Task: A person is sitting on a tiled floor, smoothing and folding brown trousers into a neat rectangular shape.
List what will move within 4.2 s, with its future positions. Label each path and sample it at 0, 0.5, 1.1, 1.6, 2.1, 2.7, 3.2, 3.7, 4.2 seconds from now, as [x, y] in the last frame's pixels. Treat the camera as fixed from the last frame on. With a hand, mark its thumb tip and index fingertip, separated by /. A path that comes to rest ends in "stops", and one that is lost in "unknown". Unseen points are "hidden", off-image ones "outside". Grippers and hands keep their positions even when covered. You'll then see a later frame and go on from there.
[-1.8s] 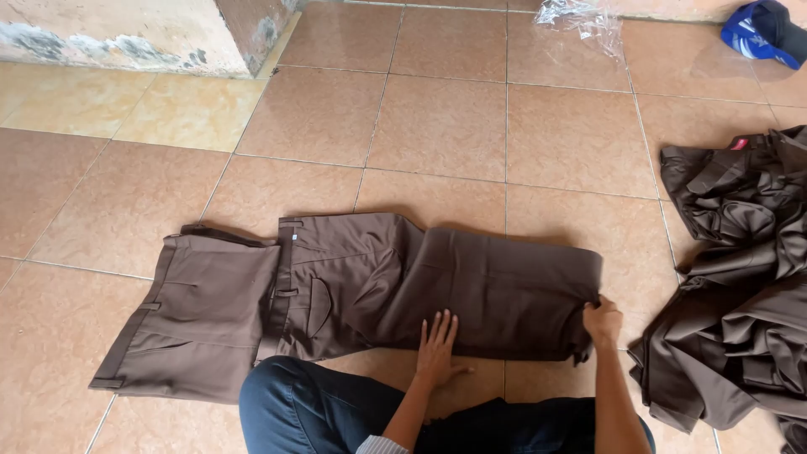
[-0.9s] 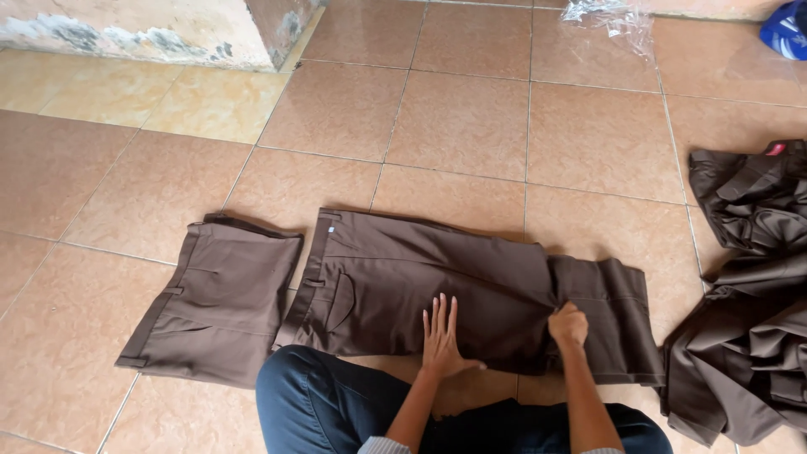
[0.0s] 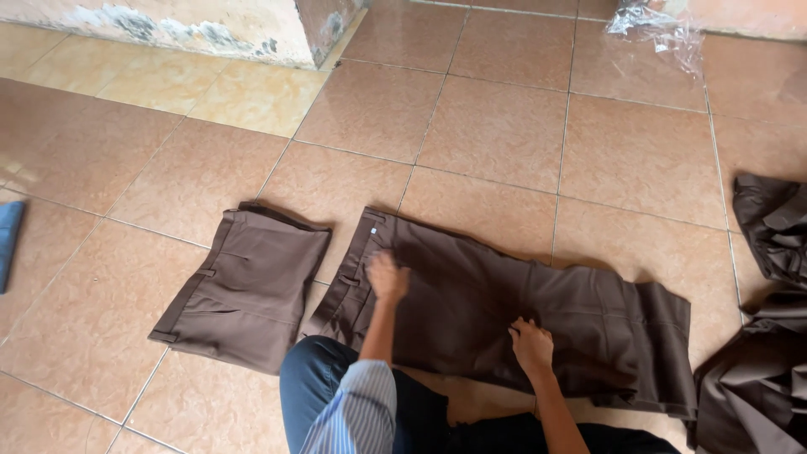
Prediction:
brown trousers: [492, 309] [500, 322] [516, 333] [535, 336] [523, 341] [489, 312] [491, 298] stops
left hand: [410, 268]/[384, 250] [384, 270]/[376, 267] [456, 290]/[450, 276] [460, 269]/[453, 273] [468, 275]/[469, 272] [379, 221]/[368, 202] [378, 213]/[366, 187] [475, 366]/[473, 306] [478, 343]/[477, 315]
right hand: [509, 329]/[512, 325] [504, 337]/[522, 303] [519, 322]/[531, 297] [480, 296]/[483, 276] [483, 288]/[492, 278] [526, 280]/[534, 267] [502, 323]/[530, 296] [514, 328]/[512, 320] [542, 333]/[560, 310]

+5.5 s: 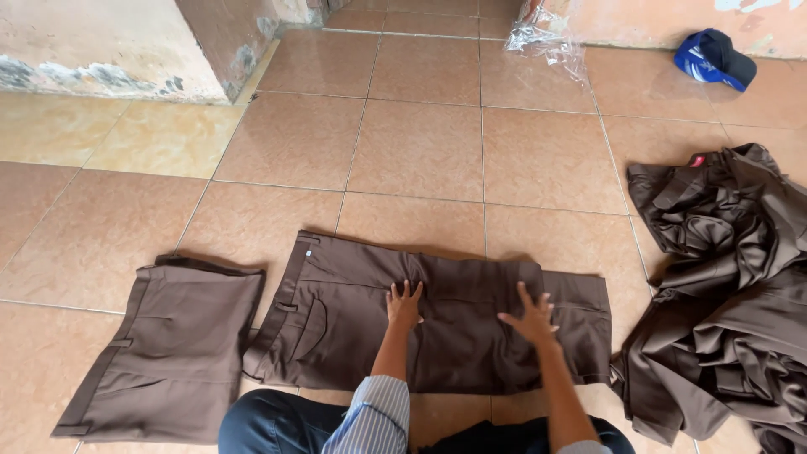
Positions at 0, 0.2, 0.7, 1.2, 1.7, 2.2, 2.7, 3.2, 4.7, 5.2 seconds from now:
brown trousers: [435, 318] [445, 313] [451, 308] [452, 300] [473, 310] [453, 312] [465, 315] [447, 310] [434, 301] [434, 311]
left hand: [420, 321]/[420, 283] [431, 315]/[435, 281] [448, 274]/[444, 262] [412, 309]/[361, 283] [332, 310]/[324, 301] [453, 351]/[438, 302] [385, 318]/[337, 296] [346, 311]/[327, 288] [466, 361]/[445, 301] [433, 335]/[436, 316]
right hand: [498, 313]/[520, 282] [474, 318]/[479, 292] [491, 304]/[487, 291] [531, 321]/[564, 321] [646, 311]/[663, 293] [534, 325]/[564, 303] [677, 325]/[684, 317] [627, 316]/[637, 306] [478, 327]/[470, 312] [498, 326]/[537, 301]

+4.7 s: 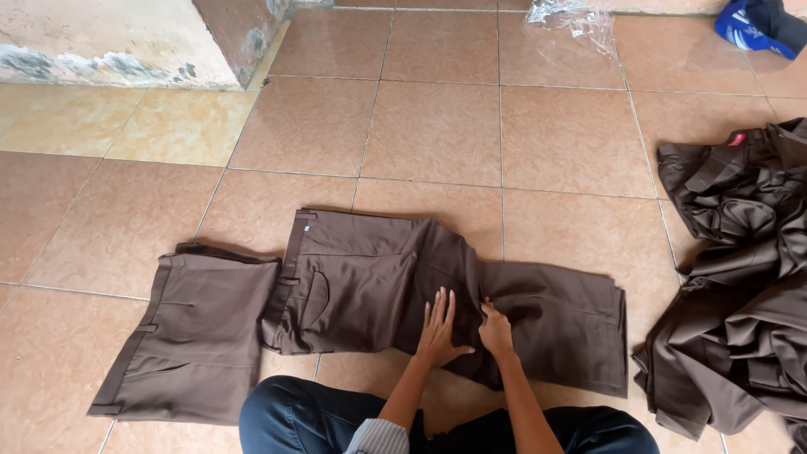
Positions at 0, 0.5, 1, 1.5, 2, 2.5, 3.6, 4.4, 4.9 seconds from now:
brown trousers: [441, 293] [441, 302] [436, 296] [446, 295] [458, 303] [445, 307] [448, 307] [474, 303] [479, 303]
left hand: [473, 353]/[452, 293] [440, 326]/[443, 307] [472, 318]/[463, 303] [464, 331]/[454, 306] [431, 311]/[412, 291] [393, 306]/[389, 300] [337, 286]/[300, 289] [429, 281]/[421, 264] [427, 236]/[418, 241]
right hand: [486, 318]/[478, 302] [506, 317]/[547, 292] [561, 311]/[560, 303] [593, 296]/[624, 271] [482, 318]/[491, 296] [477, 313]/[479, 308] [590, 316]/[593, 309] [449, 232]/[461, 231] [445, 270]/[455, 256]

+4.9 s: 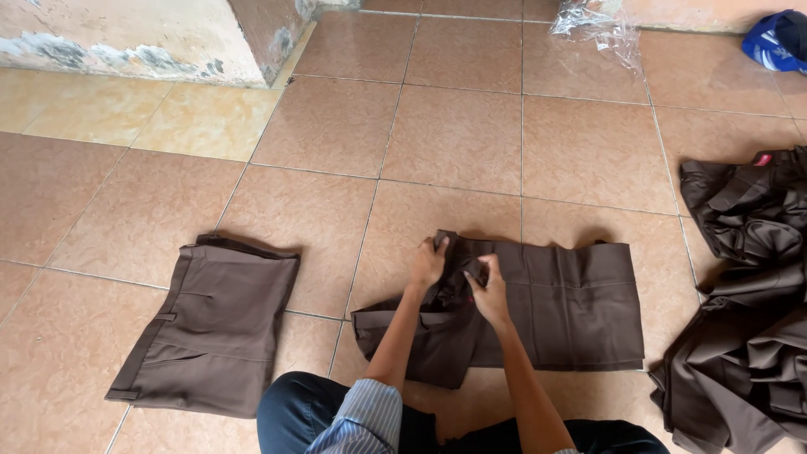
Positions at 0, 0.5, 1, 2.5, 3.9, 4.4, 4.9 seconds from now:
brown trousers: [498, 309] [500, 312] [498, 309] [439, 294] [504, 307] [474, 296] [456, 294]
left hand: [449, 238]/[439, 244] [478, 285]/[459, 220] [441, 265]/[433, 234] [431, 292]/[403, 258] [475, 367]/[467, 320] [487, 344]/[482, 319] [532, 300]/[513, 289]
right hand: [466, 273]/[477, 260] [483, 227]/[479, 224] [467, 255]/[473, 259] [529, 317]/[559, 307] [786, 368]/[795, 386] [642, 317]/[648, 304] [514, 338]/[528, 308]

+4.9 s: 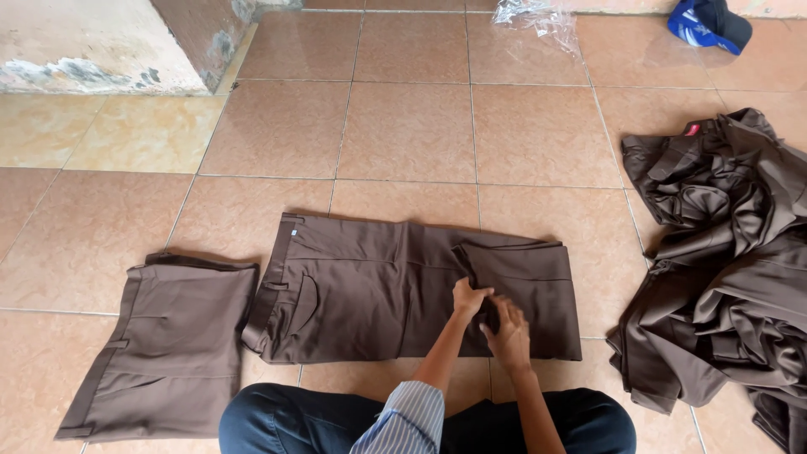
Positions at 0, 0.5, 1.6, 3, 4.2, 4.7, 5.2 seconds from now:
brown trousers: [422, 290] [424, 293] [419, 293] [420, 297] [434, 304] [404, 301] [402, 302]
left hand: [495, 288]/[478, 279] [528, 262]/[526, 260] [461, 306]/[451, 303] [510, 311]/[497, 292] [510, 388]/[507, 321] [416, 252]/[436, 258] [406, 291]/[391, 286]
right hand: [481, 327]/[491, 297] [591, 317]/[602, 292] [561, 341]/[563, 315] [536, 299]/[550, 288] [572, 280]/[579, 272] [439, 283]/[450, 274] [478, 303]/[506, 294]

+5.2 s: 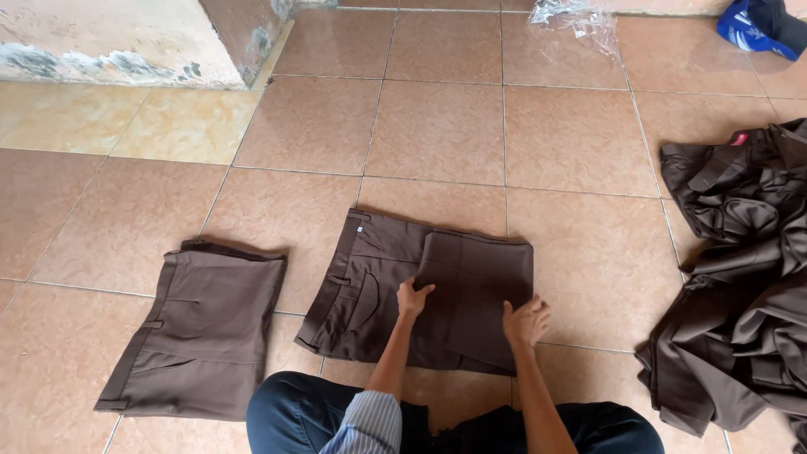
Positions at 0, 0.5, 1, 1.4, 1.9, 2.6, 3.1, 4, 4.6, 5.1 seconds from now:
brown trousers: [429, 296] [456, 307] [447, 306] [443, 306] [438, 308] [441, 320] [450, 321] [190, 293] [216, 318] [191, 319]
left hand: [433, 285]/[418, 279] [462, 322]/[457, 293] [456, 276]/[470, 284] [423, 265]/[414, 270] [407, 293]/[382, 283] [350, 249]/[383, 262] [405, 292]/[400, 295] [177, 330]/[176, 342] [172, 372]/[193, 357] [158, 363]/[167, 367]
right hand: [506, 301]/[536, 294] [546, 299]/[566, 303] [479, 284]/[494, 276] [410, 288]/[417, 283] [457, 305]/[482, 307] [419, 333]/[409, 306] [448, 359]/[435, 334] [511, 310]/[506, 304] [572, 311]/[567, 301] [606, 318]/[601, 309]

